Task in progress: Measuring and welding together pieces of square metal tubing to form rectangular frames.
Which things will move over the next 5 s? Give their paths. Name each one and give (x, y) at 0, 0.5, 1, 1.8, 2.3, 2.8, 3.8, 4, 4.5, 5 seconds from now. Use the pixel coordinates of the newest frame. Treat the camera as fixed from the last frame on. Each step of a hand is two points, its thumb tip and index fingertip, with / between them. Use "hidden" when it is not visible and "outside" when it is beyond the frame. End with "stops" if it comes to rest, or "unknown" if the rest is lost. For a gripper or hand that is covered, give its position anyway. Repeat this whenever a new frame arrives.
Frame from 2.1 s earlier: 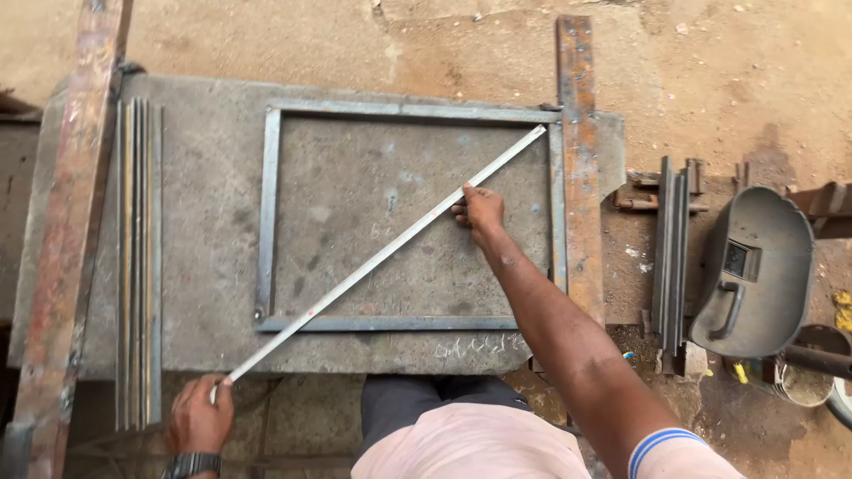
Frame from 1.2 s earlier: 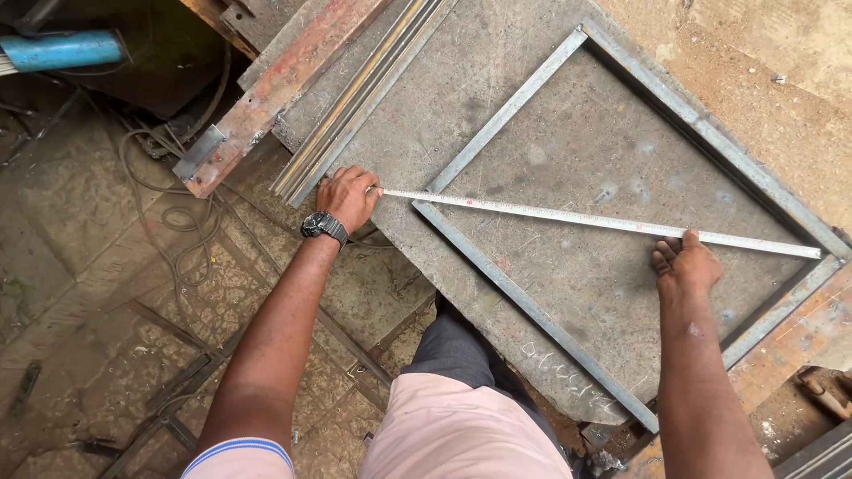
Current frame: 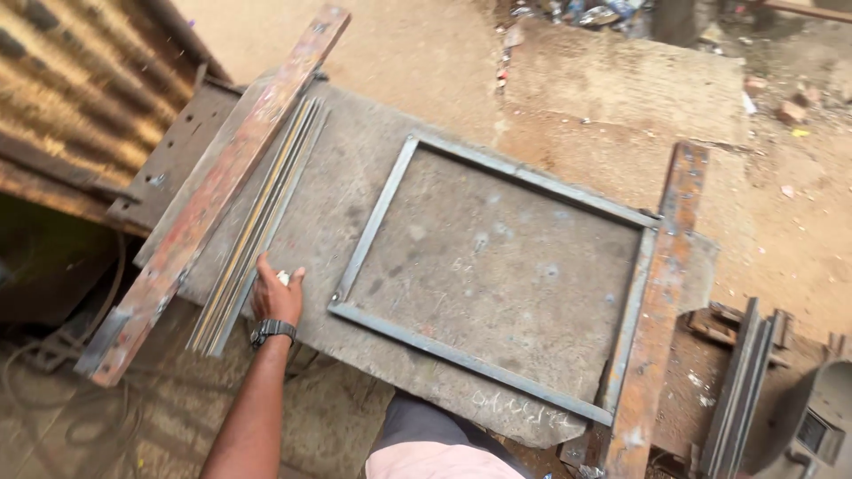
white and green tape measure: (282, 278) (298, 300) stops
black and blue electrode holder: hidden outside outside outside outside (749, 432) (652, 415) (652, 412) (651, 410) (644, 405)
left hand: (306, 275)/(267, 252) (443, 342)/(446, 309) (481, 371)/(483, 342) (480, 376)/(485, 356) (458, 372)/(451, 345) (466, 375)/(456, 352) stops

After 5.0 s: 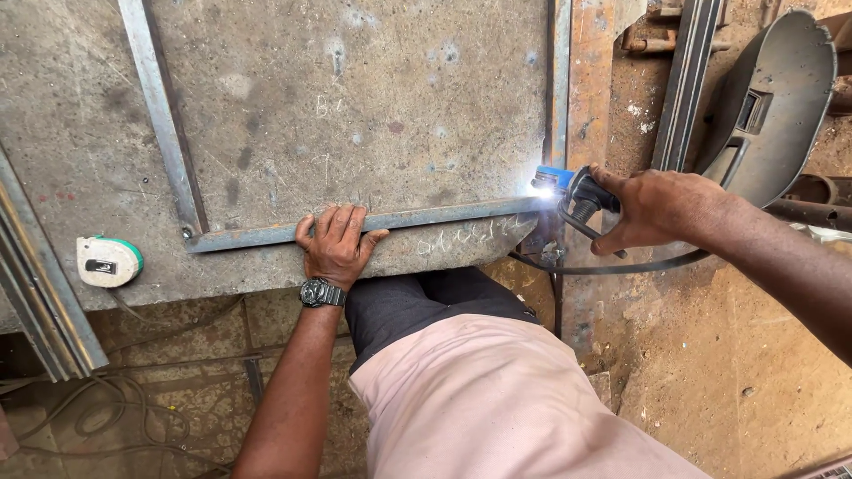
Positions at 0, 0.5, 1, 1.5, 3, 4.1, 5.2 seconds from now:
black and blue electrode holder: (580, 193) (552, 227) (278, 239) (268, 247) (244, 173) outside outside
left hand: (386, 232)/(362, 211) (391, 236)/(370, 212) (369, 301)/(377, 284) (277, 342)/(276, 312) (189, 108)/(132, 35) (188, 132)/(135, 40) (191, 130)/(141, 45)
right hand: (600, 257)/(604, 173) (563, 291)/(582, 204) (270, 298)/(310, 221) (249, 301)/(298, 226) (203, 174)/(256, 150) outside outside

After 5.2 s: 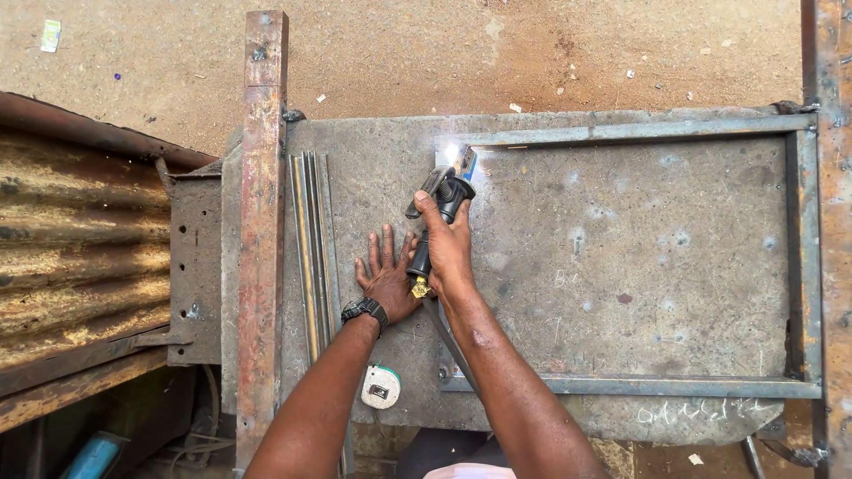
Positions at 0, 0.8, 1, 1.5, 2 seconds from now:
black and blue electrode holder: (441, 206) (554, 293) (667, 391) outside outside
left hand: (436, 292)/(410, 234) (435, 287)/(403, 232) (431, 284)/(400, 229) (422, 314)/(385, 280) (408, 473)/(400, 446)
right hand: (421, 197)/(449, 192) (590, 304)/(535, 291) (697, 438)/(643, 361) outside outside

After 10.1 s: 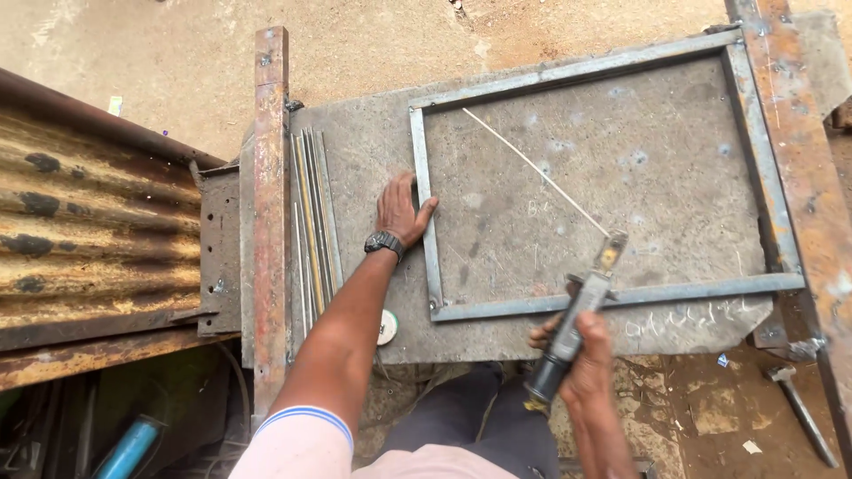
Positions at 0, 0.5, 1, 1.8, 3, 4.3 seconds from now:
black and blue electrode holder: (580, 313) (507, 272) (501, 273) (505, 278) (527, 292) (709, 242)
long thin welding rod: (537, 170) (480, 159) (476, 163) (482, 168) (517, 161) (697, 125)
left hand: (432, 196)/(406, 171) (432, 202)/(419, 182) stops
right hand: (577, 312)/(569, 290) (474, 285)/(497, 270) (465, 288)/(490, 274) (481, 289)/(496, 277) (502, 300)/(516, 288) (711, 277)/(752, 241)

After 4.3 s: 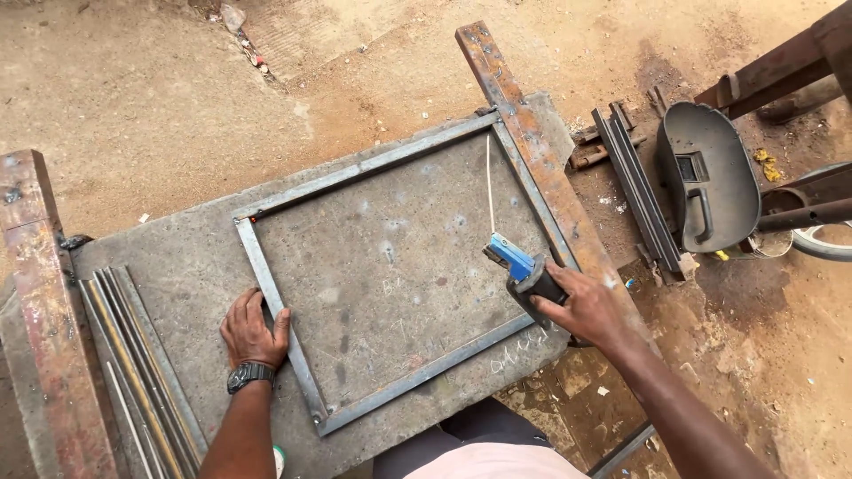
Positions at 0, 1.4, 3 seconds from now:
black and blue electrode holder: (527, 275) (523, 263) (727, 349)
long thin welding rod: (490, 184) (490, 181) (822, 308)
left hand: (290, 309)/(260, 291) (289, 313)/(260, 294) (357, 362)/(324, 330)
right hand: (537, 305)/(554, 266) (530, 290)/(545, 249) (717, 359)/(724, 354)

